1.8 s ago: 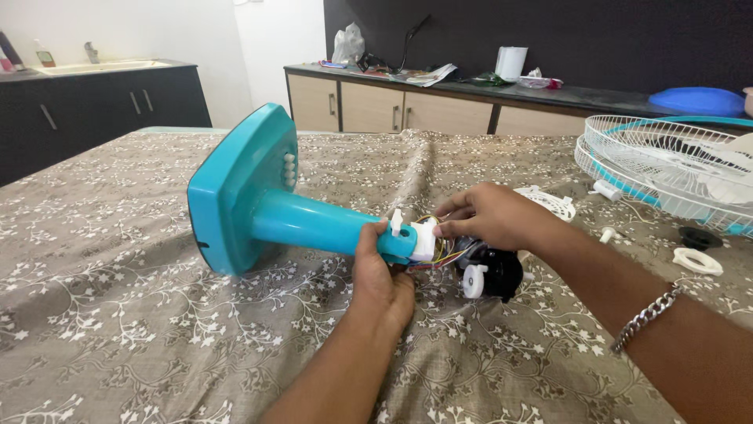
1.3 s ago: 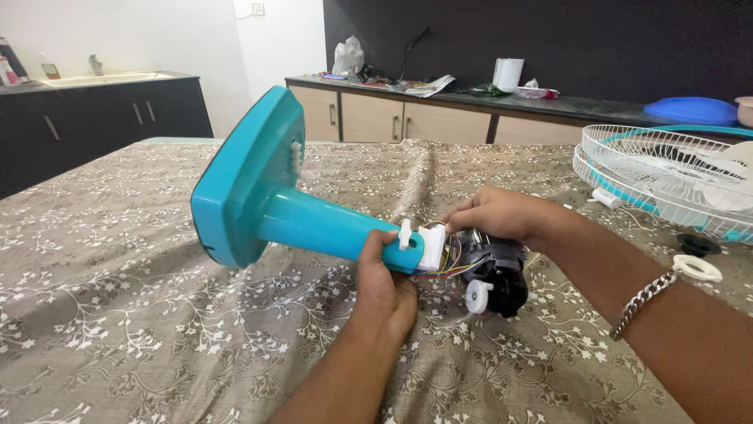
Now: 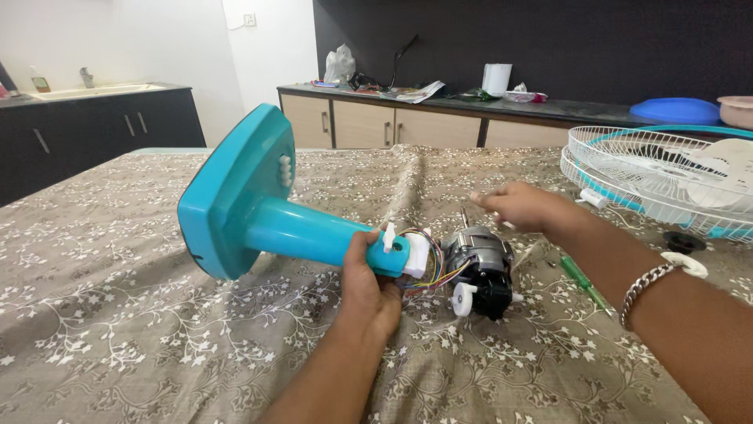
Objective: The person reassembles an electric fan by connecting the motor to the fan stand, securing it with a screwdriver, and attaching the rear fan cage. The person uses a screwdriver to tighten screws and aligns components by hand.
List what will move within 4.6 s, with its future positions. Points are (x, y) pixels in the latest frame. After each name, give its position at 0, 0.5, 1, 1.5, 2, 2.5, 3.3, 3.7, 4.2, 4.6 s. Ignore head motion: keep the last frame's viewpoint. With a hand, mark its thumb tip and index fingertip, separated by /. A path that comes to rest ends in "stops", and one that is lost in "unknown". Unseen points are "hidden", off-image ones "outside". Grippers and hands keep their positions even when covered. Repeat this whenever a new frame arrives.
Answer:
turquoise fan stand: (271, 221) (271, 221) (271, 219) (226, 241) (245, 231) (240, 234) (214, 246) (219, 236) (229, 236) (230, 236)
metal fan motor: (479, 261) (480, 259) (480, 229) (453, 230) (450, 242) (449, 243) (456, 235) (452, 240) stops
left hand: (372, 234)/(386, 226) (372, 229)/(387, 224) (365, 218)/(373, 218) (320, 215)/(335, 220) (335, 222)/(341, 240) (419, 264)/(375, 215) (462, 277)/(431, 206) (461, 281)/(432, 207) (461, 283)/(435, 205) (399, 284)/(391, 219)
right hand: (469, 197)/(479, 208) (470, 212)/(453, 229) (484, 150)/(469, 165) (474, 180)/(461, 193) (472, 199)/(459, 210) (470, 200)/(455, 215) (506, 217)/(492, 215) (463, 269)/(480, 206) (459, 279)/(471, 213) (459, 281)/(473, 216)

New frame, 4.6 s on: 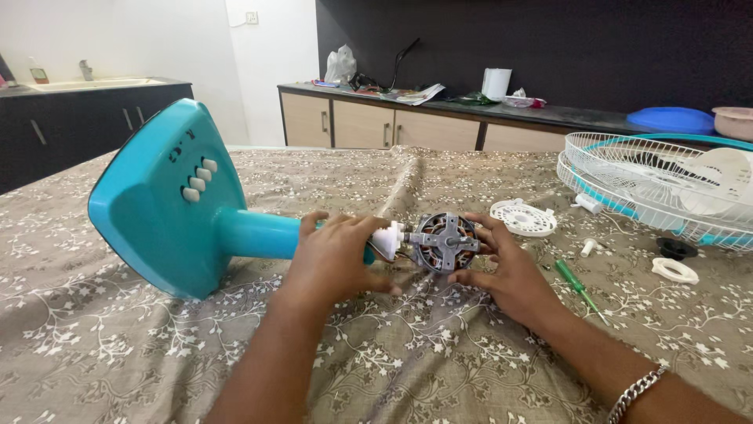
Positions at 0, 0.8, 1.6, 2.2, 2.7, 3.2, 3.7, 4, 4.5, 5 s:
turquoise fan stand: (226, 231) (216, 227) (223, 222) (223, 223) (224, 220) (223, 220) (229, 213) (229, 213) (225, 221) (221, 214)
metal fan motor: (446, 243) (444, 239) (442, 238) (444, 241) (443, 236) (444, 242) (437, 258) (440, 267) (445, 267) (440, 263)
small white plastic knob: (588, 246) (588, 246) (588, 246) (588, 246) (588, 246) (588, 246) (595, 245) (589, 251) (592, 251) (527, 209)
left hand: (392, 281)/(386, 217) (377, 249)/(382, 213) (421, 286)/(419, 197) (435, 280)/(440, 207) (434, 273)/(439, 205) (428, 276)/(438, 205) (414, 285)/(437, 232) (414, 272)/(461, 243) (416, 277)/(472, 267) (421, 272)/(470, 269)
right hand: (452, 279)/(468, 216) (459, 267)/(462, 203) (453, 270)/(465, 203) (459, 267)/(467, 203) (567, 283)/(577, 278) (587, 269)/(593, 265) (601, 263)/(599, 241) (601, 262)/(586, 242) (601, 258)/(591, 248) (518, 215)/(511, 214)

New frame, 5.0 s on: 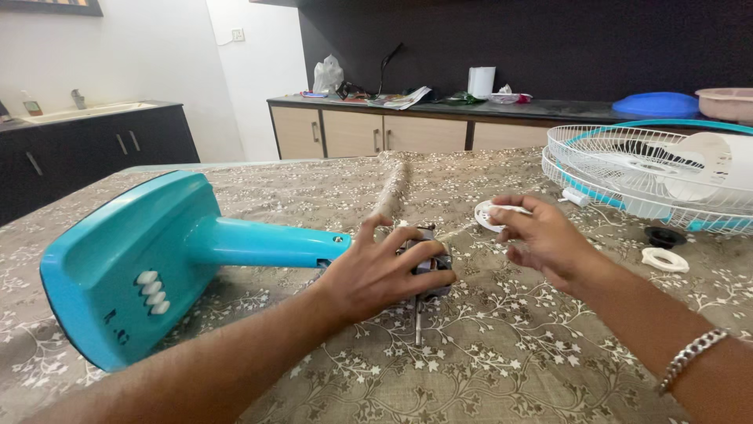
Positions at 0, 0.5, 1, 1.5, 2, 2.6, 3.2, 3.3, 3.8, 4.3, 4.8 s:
metal fan motor: (424, 271) (421, 278) (423, 277) (426, 274) (424, 275) (426, 276) (428, 277) (429, 286) (420, 280) stops
small white plastic knob: (506, 210) (450, 257) (454, 258) (459, 257) (458, 255) hidden hidden hidden (456, 256) (469, 248) (464, 255)
left hand: (406, 281)/(452, 274) (403, 290)/(448, 286) (411, 298)/(450, 301) (408, 289)/(456, 291) (394, 290)/(455, 293) (400, 287)/(456, 298) (394, 311)/(466, 307) (402, 298)/(469, 278) (441, 224)/(430, 229) (441, 245)/(424, 246) (445, 237)/(419, 239)
right hand: (498, 216)/(492, 216) (458, 255)/(455, 261) (461, 252)/(458, 258) (463, 253)/(458, 257) (461, 252)/(453, 249) (455, 263)/(445, 246) (457, 272)/(441, 245) (453, 259)/(439, 247) (457, 264)/(449, 256) (474, 249)/(462, 247) (466, 256)/(467, 255)

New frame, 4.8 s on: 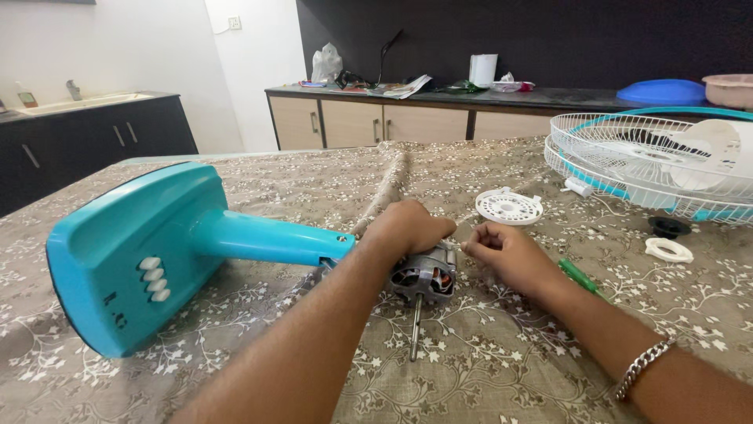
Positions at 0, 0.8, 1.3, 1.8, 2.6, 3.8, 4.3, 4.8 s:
left hand: (447, 227)/(421, 229) (457, 227)/(433, 229) stops
right hand: (468, 247)/(469, 245) (459, 266)/(458, 234) (464, 270)/(461, 245) (470, 259)/(466, 248) (470, 251)/(466, 243) (477, 258)/(474, 244) (481, 258)/(475, 244) (481, 245)/(474, 234)

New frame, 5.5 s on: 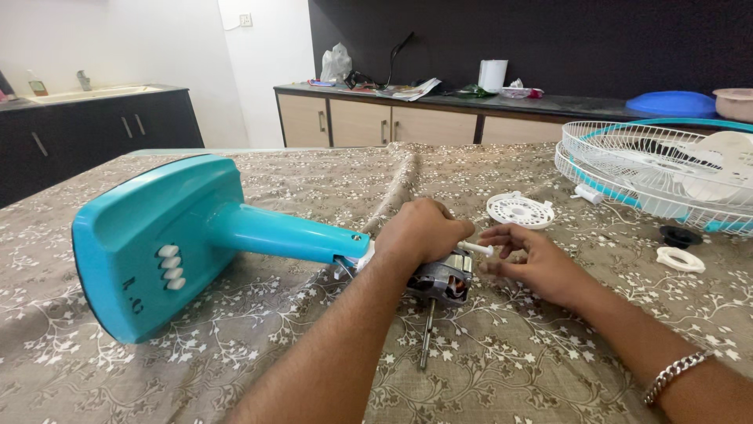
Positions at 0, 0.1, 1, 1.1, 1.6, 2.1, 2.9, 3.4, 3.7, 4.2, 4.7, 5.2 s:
left hand: (465, 230)/(448, 226) (467, 233)/(448, 227) (473, 208)/(442, 223) (469, 209)/(443, 221) (464, 214)/(445, 223) (463, 216)/(446, 222) (465, 215)/(445, 222) (463, 216)/(446, 223) (463, 217)/(446, 225) (463, 217)/(446, 224) (465, 217)/(448, 224) (448, 207)/(442, 204)
right hand: (487, 255)/(482, 242) (487, 248)/(476, 239) (487, 248)/(480, 237) (489, 248)/(480, 233) (488, 252)/(481, 233) (485, 259)/(479, 239) (486, 248)/(475, 241) (487, 261)/(479, 242) (485, 257)/(475, 244) (486, 251)/(476, 239) (478, 271)/(481, 241) (478, 253)/(477, 241)

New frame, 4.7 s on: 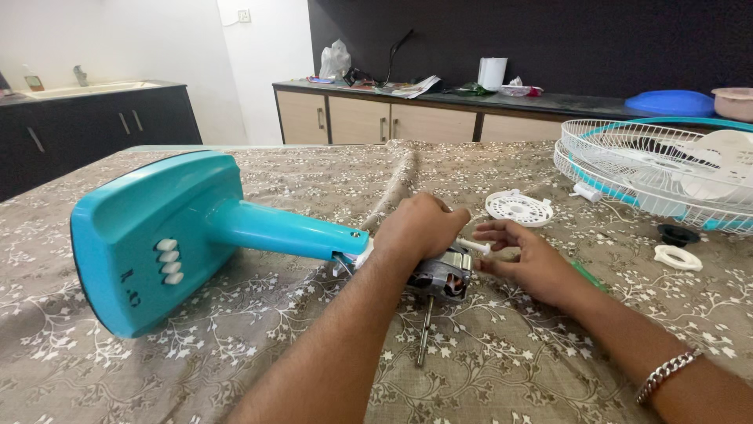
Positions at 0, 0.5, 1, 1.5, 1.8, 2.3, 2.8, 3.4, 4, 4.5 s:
metal fan motor: (440, 272) (435, 266) (435, 266) (432, 271) (432, 264) (433, 243) (438, 237) (435, 232) stops
round white perforated motor cover: (518, 207) (518, 207) (518, 207) (518, 207) (518, 207) (518, 207) (518, 207) (518, 207) (514, 203) (503, 145)
left hand: (465, 213)/(448, 220) (448, 202)/(443, 200) (367, 292)/(396, 224) (396, 284)/(409, 242) (396, 278)/(405, 227) (388, 254)/(399, 204) (399, 266)/(408, 198) (442, 277)/(408, 199) (447, 273)/(402, 193) (450, 271)/(400, 192)
right hand: (478, 267)/(481, 237) (478, 248)/(477, 237) (449, 332)/(441, 239) (437, 312)/(430, 234) (439, 303)/(435, 225) (447, 258)/(456, 208) (460, 242)/(457, 209) (463, 238)/(458, 207) (517, 232)/(528, 209) (536, 164)/(522, 175)

